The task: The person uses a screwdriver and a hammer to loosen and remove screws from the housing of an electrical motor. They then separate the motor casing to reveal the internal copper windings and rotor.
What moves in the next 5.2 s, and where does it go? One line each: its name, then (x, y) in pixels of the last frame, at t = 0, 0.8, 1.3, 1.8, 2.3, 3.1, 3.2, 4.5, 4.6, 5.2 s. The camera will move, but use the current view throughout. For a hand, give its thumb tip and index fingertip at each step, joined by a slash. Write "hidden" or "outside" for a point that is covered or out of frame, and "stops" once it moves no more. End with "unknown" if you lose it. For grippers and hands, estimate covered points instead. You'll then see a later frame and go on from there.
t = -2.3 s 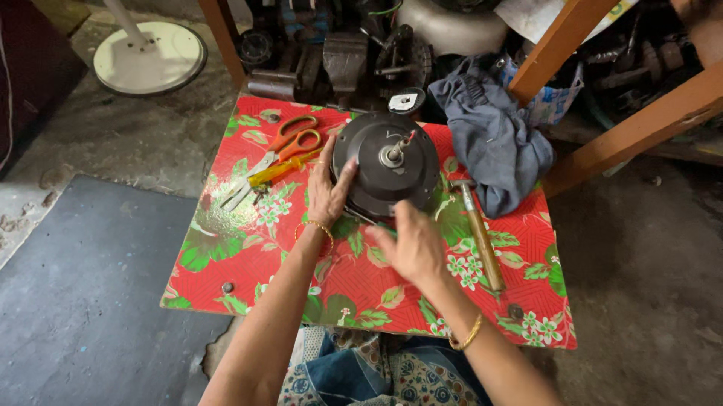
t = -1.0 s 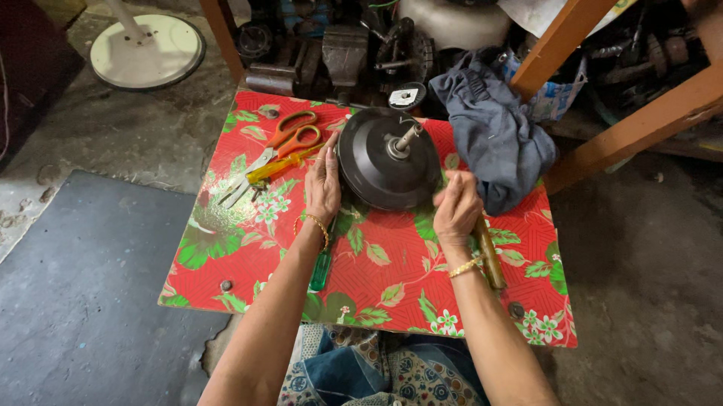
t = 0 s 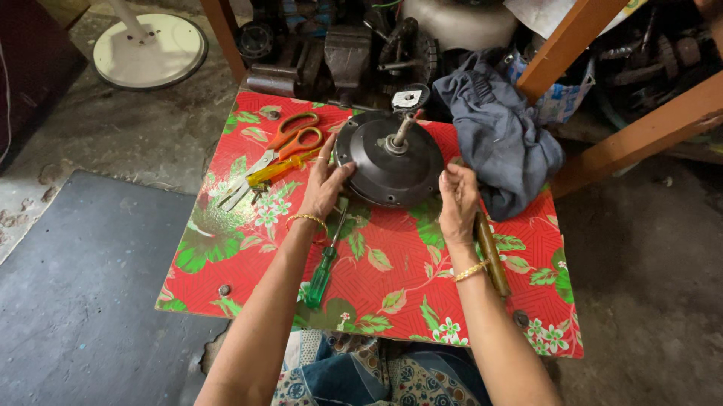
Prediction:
round black motor housing: (390, 158) (387, 175) (392, 174) (397, 167) (397, 167) (392, 171) (392, 172) (383, 169) (382, 169) (382, 162)
yellow-handled screwdriver: (289, 164) (289, 164) (295, 164) (308, 154) (405, 190) (446, 183) (446, 183) (444, 176) (452, 174) (487, 203)
green-handled screwdriver: (330, 250) (330, 250) (330, 250) (330, 250) (330, 250) (310, 198) (310, 203) (277, 200) stops
left hand: (353, 163)/(335, 130) (343, 159)/(343, 134) (313, 168)/(306, 145) (307, 166)/(301, 163) (402, 207)/(399, 205) (317, 203)/(308, 197) (316, 208)/(308, 201) (285, 201)/(289, 194) stops
right hand: (444, 174)/(448, 165) (476, 176)/(456, 178) (471, 173)/(453, 181) (467, 172)/(464, 175) (408, 215)/(404, 203) (444, 188)/(452, 189) (445, 189)/(452, 189) (448, 185)/(449, 187) (456, 184)/(455, 188) (483, 204)/(488, 206)

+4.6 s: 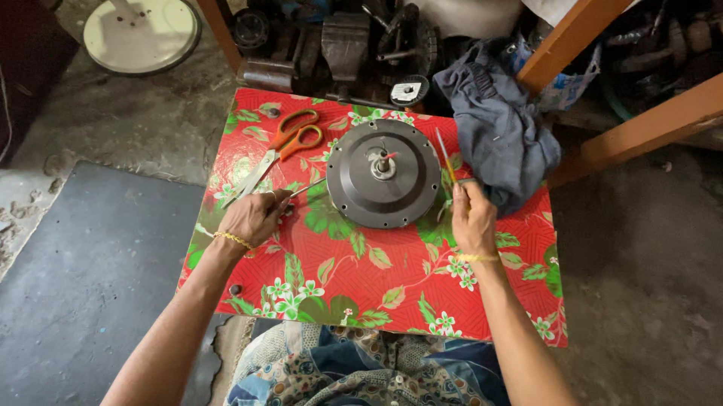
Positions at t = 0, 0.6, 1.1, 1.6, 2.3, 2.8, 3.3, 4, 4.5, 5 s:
yellow-handled screwdriver: (453, 180) (488, 211) (491, 217) (500, 215) (481, 215) (482, 216) (485, 216) (486, 211) (480, 214) (467, 228)
green-handled screwdriver: (279, 201) (282, 199) (282, 199) (282, 200) (281, 197) (282, 193) (283, 192) (284, 188) stops
left hand: (286, 203)/(292, 197) (287, 200)/(292, 193) (287, 199)/(292, 193) (287, 199)/(291, 192) (287, 197)/(293, 193) (288, 192)/(294, 190) (289, 192)/(293, 186) (291, 192)/(293, 188) (294, 188)/(297, 196) (294, 184)/(300, 195)
right hand: (457, 187)/(457, 189) (484, 208)/(489, 209) (480, 210)/(496, 220) (484, 206)/(499, 210) (476, 210)/(481, 221) (478, 211)/(483, 226) (483, 214)/(485, 223) (477, 204)/(488, 212) (474, 205)/(485, 220) (465, 215)/(462, 239)

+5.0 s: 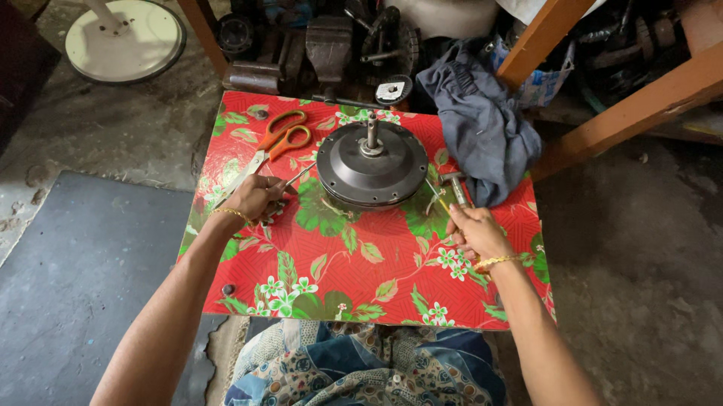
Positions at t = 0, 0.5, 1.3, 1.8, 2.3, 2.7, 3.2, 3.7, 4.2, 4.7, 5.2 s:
round black motor housing: (372, 164) (373, 173) (376, 175) (375, 175) (381, 174) (384, 173) (384, 175) (382, 176) (383, 177) (379, 175) (380, 172)
yellow-handled screwdriver: (456, 220) (444, 257) (445, 262) (464, 264) (440, 170) (441, 173) (439, 174) (437, 175) (434, 173) (473, 193) (466, 213)
green-handled screwdriver: (277, 189) (283, 172) (275, 160) (278, 157) (278, 156) (295, 202) (289, 210) (285, 203) (281, 187) (272, 179) (281, 178)
left hand: (283, 185)/(291, 196) (289, 172)/(288, 170) (289, 160)/(282, 153) (283, 156)/(277, 151) (284, 150)/(286, 153) (300, 210)/(296, 194) (294, 217)/(289, 204) (290, 213)/(292, 194) (283, 199)/(293, 176) (270, 191)/(280, 173) (283, 189)/(292, 169)
right hand: (454, 207)/(452, 231) (442, 246)/(445, 272) (441, 250)/(447, 277) (456, 252)/(466, 278) (425, 161)/(432, 166) (428, 164)/(441, 167) (426, 166)/(439, 166) (424, 167)/(438, 169) (426, 169)/(436, 174) (469, 196)/(470, 192) (463, 216)/(467, 211)

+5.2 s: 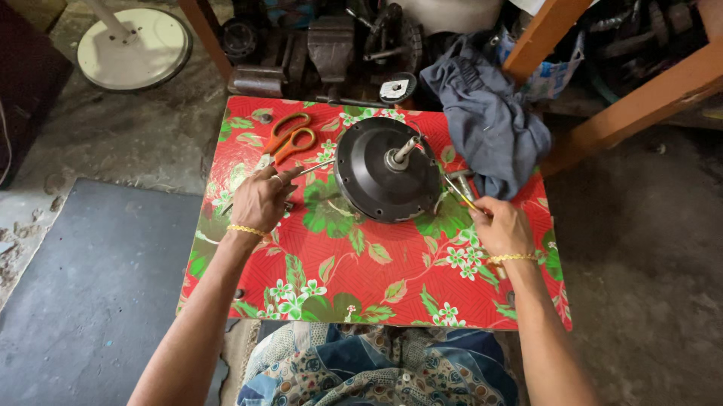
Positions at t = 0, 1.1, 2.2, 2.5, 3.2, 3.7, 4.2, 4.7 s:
yellow-handled screwdriver: (476, 209) (483, 201) (487, 216) (487, 213) (501, 207) (498, 197) (492, 198) (483, 199)
left hand: (292, 189)/(300, 168) (293, 184)/(303, 166) (295, 185)/(301, 165) (296, 187)/(301, 166) (293, 183)/(303, 166) (299, 183)/(300, 172) (299, 182)/(304, 176) (299, 179)/(310, 181)
right hand: (473, 211)/(476, 207) (481, 199)/(483, 195) (480, 211)/(481, 217) (478, 207)/(482, 211) (479, 194)/(486, 199) (472, 182)/(491, 195) (469, 181)/(487, 194) (465, 182)/(475, 200)

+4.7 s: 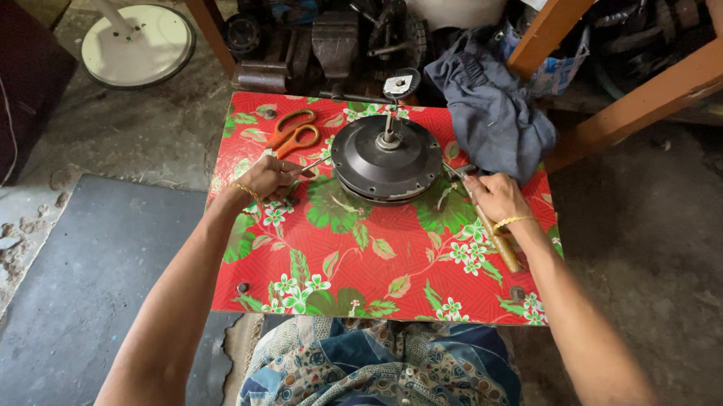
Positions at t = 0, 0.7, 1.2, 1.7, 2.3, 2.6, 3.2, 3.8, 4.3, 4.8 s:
yellow-handled screwdriver: (485, 195) (482, 210) (471, 207) (493, 214) (489, 207) (491, 203) (473, 199) (469, 216) (480, 214) (496, 208)
green-handled screwdriver: (290, 175) (291, 177) (293, 186) (286, 180) (295, 185) (297, 182) (307, 177) (309, 180) (310, 168) (314, 171)
wooden-handled hammer: (489, 222) (489, 222) (489, 222) (486, 203) (501, 208) (509, 214) stops
left hand: (299, 174)/(310, 176) (296, 176)/(305, 180) (301, 189)/(301, 182) (303, 180)/(290, 178) (306, 185)/(296, 183) (308, 183)/(299, 182) (323, 167)/(300, 191) (326, 170)/(307, 191) (323, 163)/(320, 167) (323, 167)/(319, 170)
right hand: (467, 177)/(476, 196) (466, 190)/(468, 209) (461, 192)/(459, 208) (468, 198)/(477, 201) (461, 189)/(472, 194) (458, 179)/(467, 182) (452, 176)/(457, 199) (447, 179)/(448, 201) (456, 195)/(457, 201) (464, 184)/(469, 187)

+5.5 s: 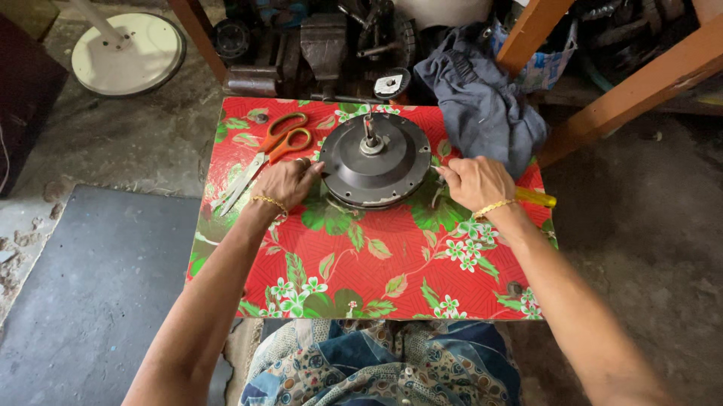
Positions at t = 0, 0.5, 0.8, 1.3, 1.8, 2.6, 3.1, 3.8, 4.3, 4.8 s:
round black motor housing: (374, 159) (380, 161) (375, 166) (379, 167) (380, 168) (387, 169) (389, 178) (388, 172) stops
yellow-handled screwdriver: (490, 184) (463, 204) (468, 210) (476, 223) (489, 242) (489, 242) (489, 242) (497, 220) (494, 202) (489, 208)
green-handled screwdriver: (298, 177) (303, 180) (287, 195) (298, 188) (298, 188) (298, 188) (298, 188) (300, 195) (295, 184) (299, 182)
left hand: (320, 167)/(308, 178) (321, 170)/(313, 174) (318, 167)/(304, 165) (361, 194)/(319, 176) (343, 198)/(321, 170) (352, 200)/(326, 169) (363, 200)/(320, 172) (326, 194)/(311, 167) (302, 189)/(316, 167) (308, 184)/(304, 172)
right hand: (442, 169)/(458, 178) (439, 181)/(450, 194) (435, 162)/(440, 149) (394, 170)/(425, 117) (413, 143)/(424, 129) (436, 137)/(435, 125) (438, 196)/(463, 173) (484, 215)/(489, 202) (467, 193)/(473, 178) (469, 204)/(468, 185)

